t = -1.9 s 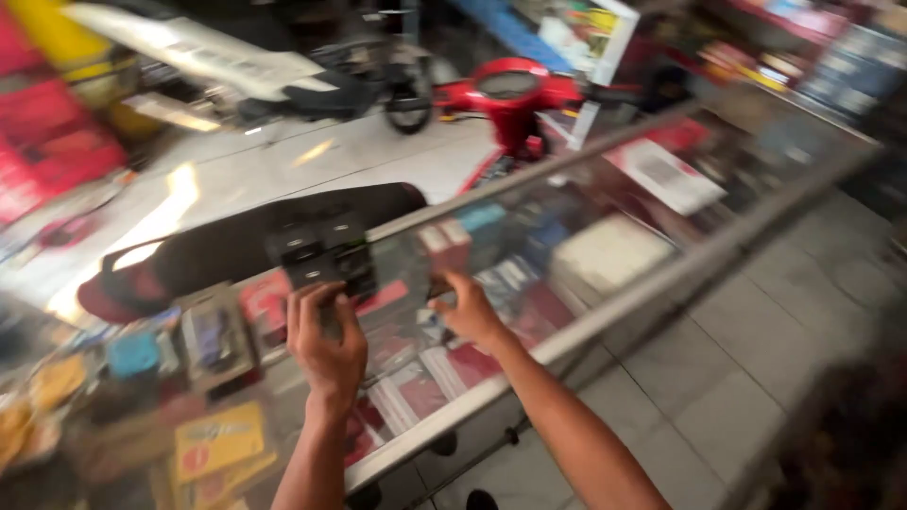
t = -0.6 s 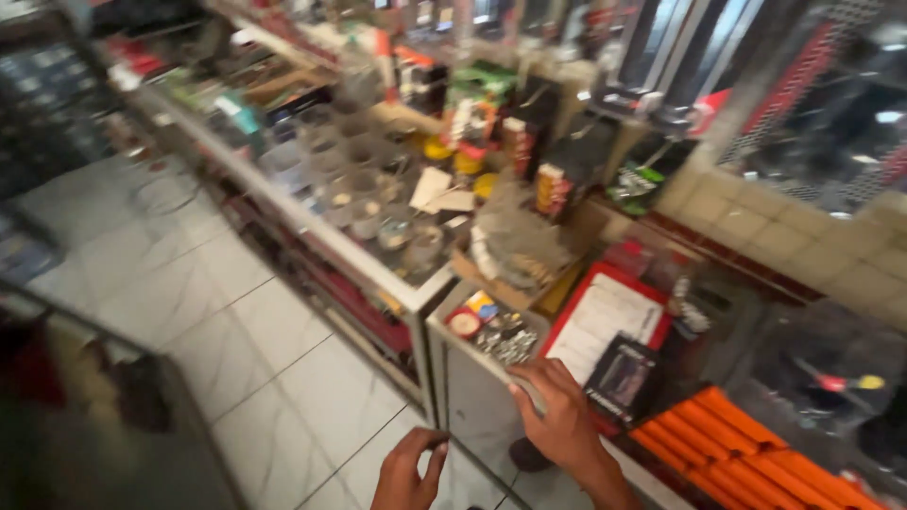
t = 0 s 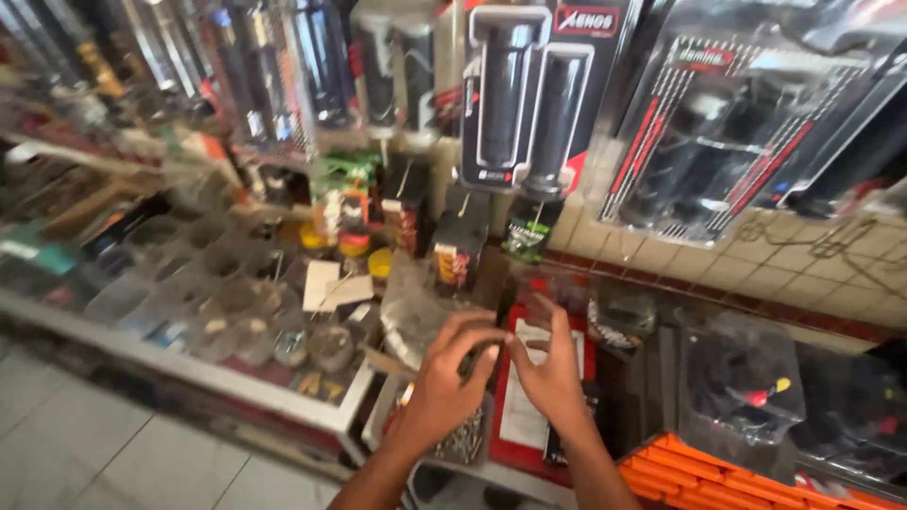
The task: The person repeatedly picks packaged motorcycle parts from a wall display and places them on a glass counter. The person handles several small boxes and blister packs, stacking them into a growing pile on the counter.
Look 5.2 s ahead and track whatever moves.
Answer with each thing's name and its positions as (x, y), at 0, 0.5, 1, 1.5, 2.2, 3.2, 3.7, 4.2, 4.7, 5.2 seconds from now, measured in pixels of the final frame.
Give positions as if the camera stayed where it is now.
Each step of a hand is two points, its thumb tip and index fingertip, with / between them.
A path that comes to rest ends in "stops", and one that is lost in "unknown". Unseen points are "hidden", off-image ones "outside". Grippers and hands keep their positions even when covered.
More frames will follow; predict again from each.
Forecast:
black and green Luximos box: (530, 228) (530, 228) (529, 238) (532, 266) (448, 387) outside hidden hidden hidden hidden
left hand: (491, 352)/(501, 333) (526, 245)/(532, 218) (529, 227)/(515, 192) (532, 228)/(523, 217) (453, 440)/(423, 373) outside unknown
right hand: (511, 337)/(538, 296) (519, 256)/(559, 217) (532, 270)/(554, 231) (516, 308)/(549, 259) (467, 432)/(476, 367) outside unknown

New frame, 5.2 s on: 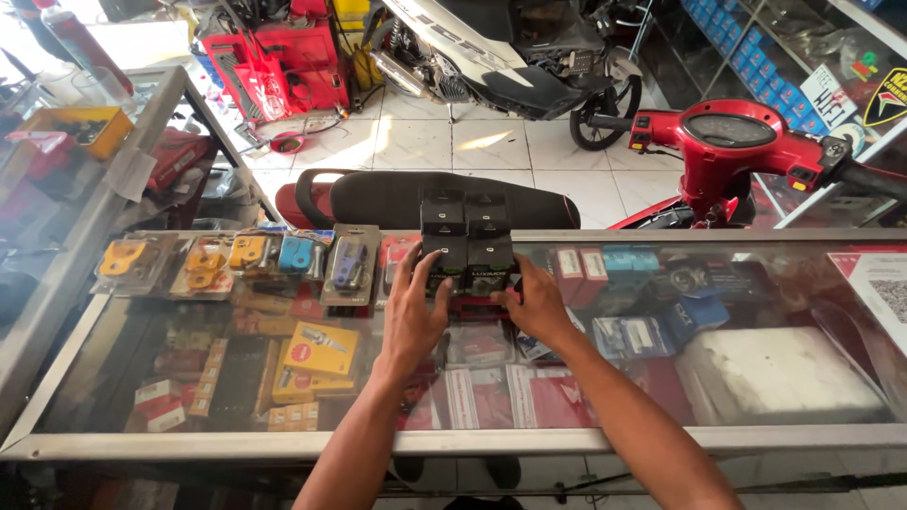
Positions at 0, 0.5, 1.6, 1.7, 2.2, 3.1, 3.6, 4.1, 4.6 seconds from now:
left hand: (446, 283)/(435, 250) (475, 335)/(474, 310) outside outside unknown
right hand: (493, 294)/(509, 254) (522, 346)/(534, 313) outside outside unknown

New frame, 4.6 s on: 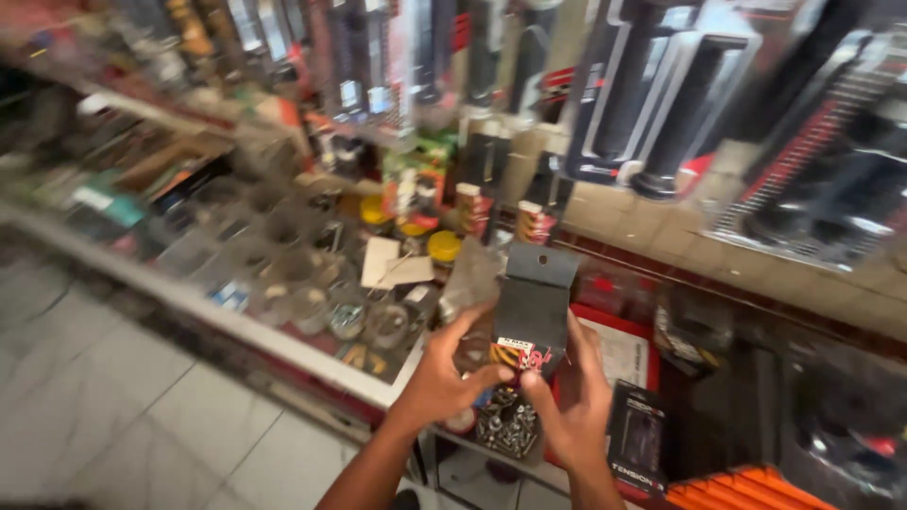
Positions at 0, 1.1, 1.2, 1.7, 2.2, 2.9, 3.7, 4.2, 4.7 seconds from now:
black box with red and yellow print: (530, 317) outside hidden hidden hidden hidden hidden hidden hidden
left hand: (513, 373)/(502, 308) outside outside unknown
right hand: (526, 372)/(565, 309) outside outside unknown

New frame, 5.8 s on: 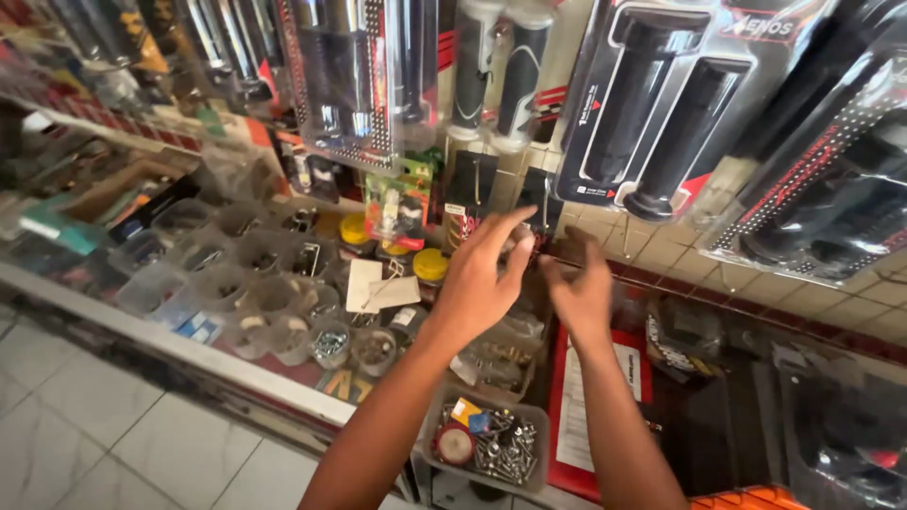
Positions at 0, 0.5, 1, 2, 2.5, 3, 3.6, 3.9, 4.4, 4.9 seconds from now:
black box with red and yellow print: (536, 213) (540, 229) (542, 274) (493, 359) outside outside hidden hidden hidden hidden
left hand: (528, 242)/(533, 212) (556, 222)/(548, 198) (558, 225)/(557, 208) (496, 426)/(466, 356) outside outside unknown
right hand: (548, 261)/(571, 233) (532, 254)/(563, 214) (527, 307)/(561, 259) (507, 417)/(510, 369) outside outside unknown

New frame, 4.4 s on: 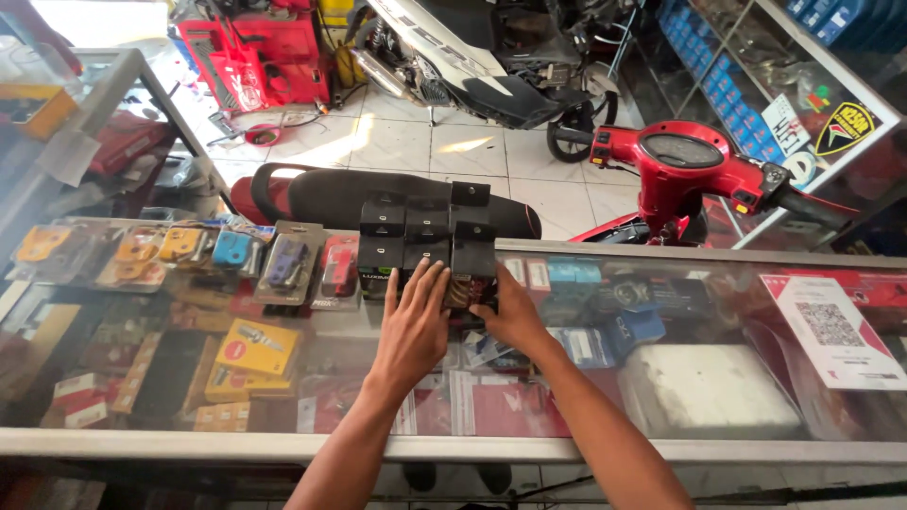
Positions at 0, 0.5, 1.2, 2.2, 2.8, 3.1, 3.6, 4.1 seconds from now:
black box with red and yellow print: (472, 266) (472, 266) (455, 277) stops
left hand: (443, 311)/(443, 271) (443, 313)/(442, 273) (461, 342)/(462, 311) outside unknown
right hand: (473, 308)/(484, 263) (473, 303)/(486, 272) (498, 349)/(511, 318) outside unknown

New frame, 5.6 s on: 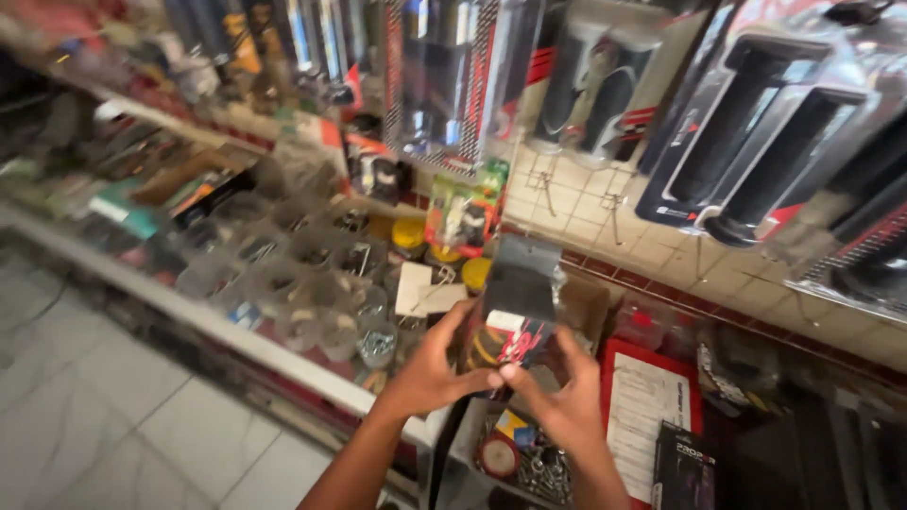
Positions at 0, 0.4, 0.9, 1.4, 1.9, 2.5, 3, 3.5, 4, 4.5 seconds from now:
black box with red and yellow print: (516, 312) (417, 425) outside hidden hidden hidden hidden hidden hidden hidden
left hand: (500, 379)/(490, 303) (433, 468)/(404, 414) outside unknown
right hand: (505, 369)/(522, 325) (453, 484)/(452, 401) outside outside unknown

